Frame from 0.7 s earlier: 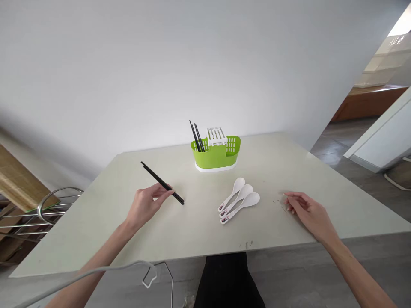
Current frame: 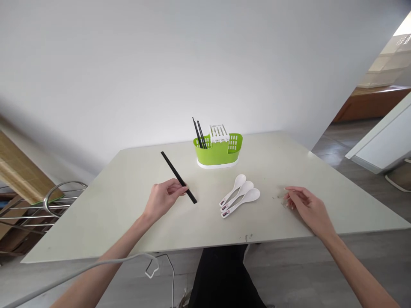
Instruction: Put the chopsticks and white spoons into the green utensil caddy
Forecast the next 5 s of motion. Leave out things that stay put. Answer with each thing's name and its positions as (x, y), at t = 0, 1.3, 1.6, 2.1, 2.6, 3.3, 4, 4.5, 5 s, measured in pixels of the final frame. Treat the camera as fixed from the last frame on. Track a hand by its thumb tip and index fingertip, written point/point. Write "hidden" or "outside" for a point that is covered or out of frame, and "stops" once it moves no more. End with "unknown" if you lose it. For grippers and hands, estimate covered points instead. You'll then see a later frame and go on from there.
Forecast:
pair of black chopsticks: (179, 178) (173, 140) (169, 127) (191, 132) (194, 135) stops
white spoon: (242, 202) (242, 202) (242, 202) (242, 202) (242, 202) (240, 203) (197, 124) (194, 133) (192, 140)
left hand: (189, 188)/(183, 192) (167, 137)/(167, 141) (168, 123)/(166, 128) (197, 132)/(190, 135) (194, 133)/(191, 137) (182, 166)/(184, 172) (181, 169)/(184, 174) stops
right hand: (289, 192)/(285, 192) (271, 193)/(265, 188) (288, 190)/(285, 189) (285, 191)/(281, 193) (285, 191)/(281, 193) (251, 191)/(258, 202) (203, 111)/(207, 113) (190, 139)/(189, 137) (192, 135)/(194, 134)

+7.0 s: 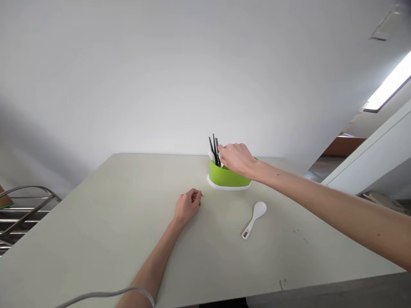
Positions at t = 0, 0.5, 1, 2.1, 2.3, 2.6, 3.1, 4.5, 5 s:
green utensil caddy: (230, 173) (230, 173) (230, 173) (230, 173) (230, 173) (230, 173) (230, 173) (250, 167) (264, 163)
white spoon: (222, 157) (215, 159) stops
white spoon: (255, 218) (255, 218) (252, 216) (232, 142) (227, 151) (225, 161) stops
right hand: (226, 155)/(224, 156) (220, 160)/(218, 153) (262, 202)/(262, 198) (253, 126)/(250, 128) (236, 142)/(236, 144) (228, 158)/(229, 160) (230, 161)/(226, 156) (272, 185)/(267, 172) (286, 181)/(281, 167)

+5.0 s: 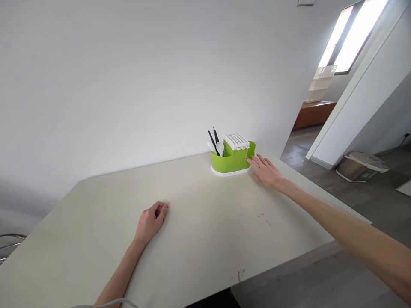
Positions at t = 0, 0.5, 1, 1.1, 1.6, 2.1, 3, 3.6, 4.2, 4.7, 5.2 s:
green utensil caddy: (232, 157) (231, 160) (231, 160) (231, 160) (231, 160) (231, 160) (231, 160) (232, 160) (219, 170) (198, 185) (195, 189)
white spoon: (220, 149) (220, 149) (219, 151) (219, 151) (166, 187) stops
left hand: (166, 206)/(166, 212) (166, 210)/(165, 217) (165, 210)/(166, 217) (165, 210)/(166, 217) (162, 217)/(164, 223) (162, 223)/(165, 228) (164, 221)/(165, 227) (166, 225)/(168, 228) (168, 223)/(169, 228) (169, 223)/(169, 228) (145, 167)/(147, 174)
right hand: (252, 171)/(246, 159) (242, 162)/(234, 150) (226, 153)/(217, 146) (227, 156)/(216, 146) (227, 159)/(215, 146) (226, 199)/(217, 196) (229, 211)/(226, 197) (248, 173)/(248, 154) (234, 189)/(232, 169) (214, 209)/(212, 186) (245, 212)/(241, 195)

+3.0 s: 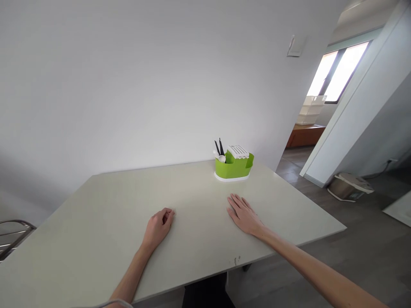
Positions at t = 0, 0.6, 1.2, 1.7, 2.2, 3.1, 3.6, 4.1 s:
green utensil caddy: (233, 165) (233, 167) (221, 175) (203, 184) stops
bundle of black chopsticks: (220, 149) (220, 149) (220, 149) (220, 149) (220, 149) (173, 157) (110, 225) (98, 240)
left hand: (173, 212)/(173, 218) (175, 215)/(175, 220) (176, 214)/(175, 219) (177, 214)/(176, 219) (163, 164)/(162, 171) (163, 137)/(163, 142) (120, 194)/(113, 200) (117, 212)/(116, 211)
right hand: (228, 210)/(226, 198) (247, 180)/(247, 163) (234, 192)/(233, 175) (216, 206)/(216, 185) (242, 211)/(240, 197) (245, 211)/(240, 204) (245, 214)/(241, 208) (245, 215)/(242, 211)

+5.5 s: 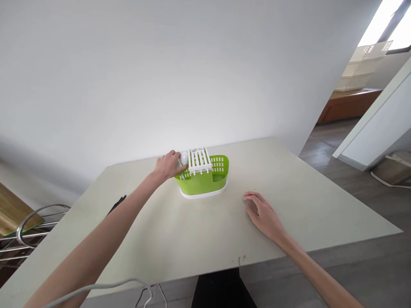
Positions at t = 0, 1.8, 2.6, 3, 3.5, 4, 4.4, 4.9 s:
green utensil caddy: (202, 177) (202, 177) (202, 177) (202, 177) (202, 177) (202, 177) (202, 177) (186, 165)
white spoon: (184, 159) (135, 156) (122, 216) (132, 209) stops
white spoon: (179, 163) (142, 150) (112, 231) stops
white spoon: (180, 167) (144, 148) (127, 223) (137, 225) stops
left hand: (186, 166)/(181, 160) (133, 147)/(129, 150) (139, 207)/(131, 207) (144, 198)/(135, 202) (140, 204)/(138, 196) (148, 202)/(146, 192) (187, 180)/(181, 157) (188, 155)/(191, 147)

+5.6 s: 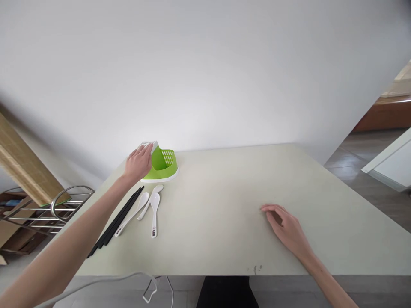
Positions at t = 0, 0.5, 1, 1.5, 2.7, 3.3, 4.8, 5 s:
left hand: (152, 155)/(154, 143) (183, 219)/(186, 196) (191, 241)/(194, 219) (190, 240)/(193, 219) (179, 233)/(178, 220) (184, 232)/(179, 215) (161, 216)/(161, 201) (147, 189)/(140, 172)
right hand: (267, 212)/(263, 213) (269, 212)/(263, 213) (269, 227)/(264, 219) (270, 227)/(265, 221) (270, 229)/(268, 224) (271, 230)/(269, 225) stops

